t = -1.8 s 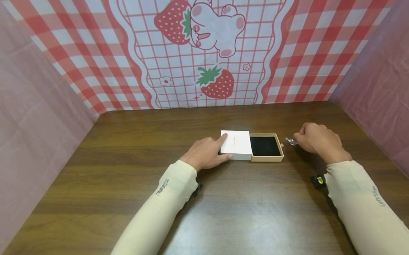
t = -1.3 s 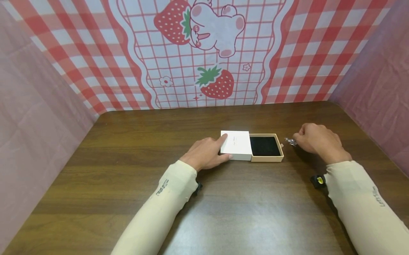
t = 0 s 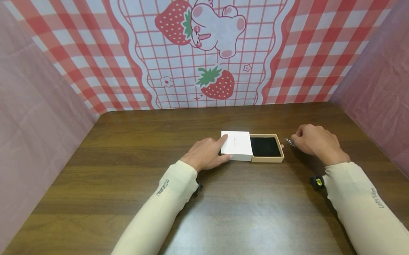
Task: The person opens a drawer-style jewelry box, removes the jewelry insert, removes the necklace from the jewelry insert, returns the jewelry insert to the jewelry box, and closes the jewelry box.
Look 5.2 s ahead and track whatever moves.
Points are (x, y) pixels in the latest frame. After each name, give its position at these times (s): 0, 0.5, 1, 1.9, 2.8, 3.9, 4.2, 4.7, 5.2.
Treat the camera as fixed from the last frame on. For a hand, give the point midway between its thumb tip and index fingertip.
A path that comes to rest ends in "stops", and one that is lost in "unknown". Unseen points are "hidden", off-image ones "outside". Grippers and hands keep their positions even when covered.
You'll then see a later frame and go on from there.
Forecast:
right hand: (299, 139) (297, 139) (295, 138) (293, 139) (290, 140) (286, 140) (285, 140) (284, 140) (282, 140)

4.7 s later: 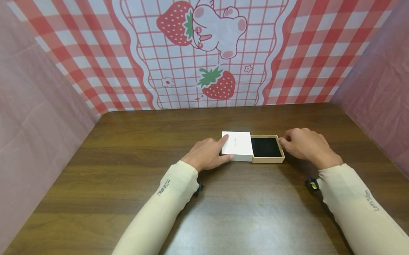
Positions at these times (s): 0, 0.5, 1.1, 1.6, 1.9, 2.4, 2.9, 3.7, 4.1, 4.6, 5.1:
right hand: (284, 140) (282, 141) (283, 147) stops

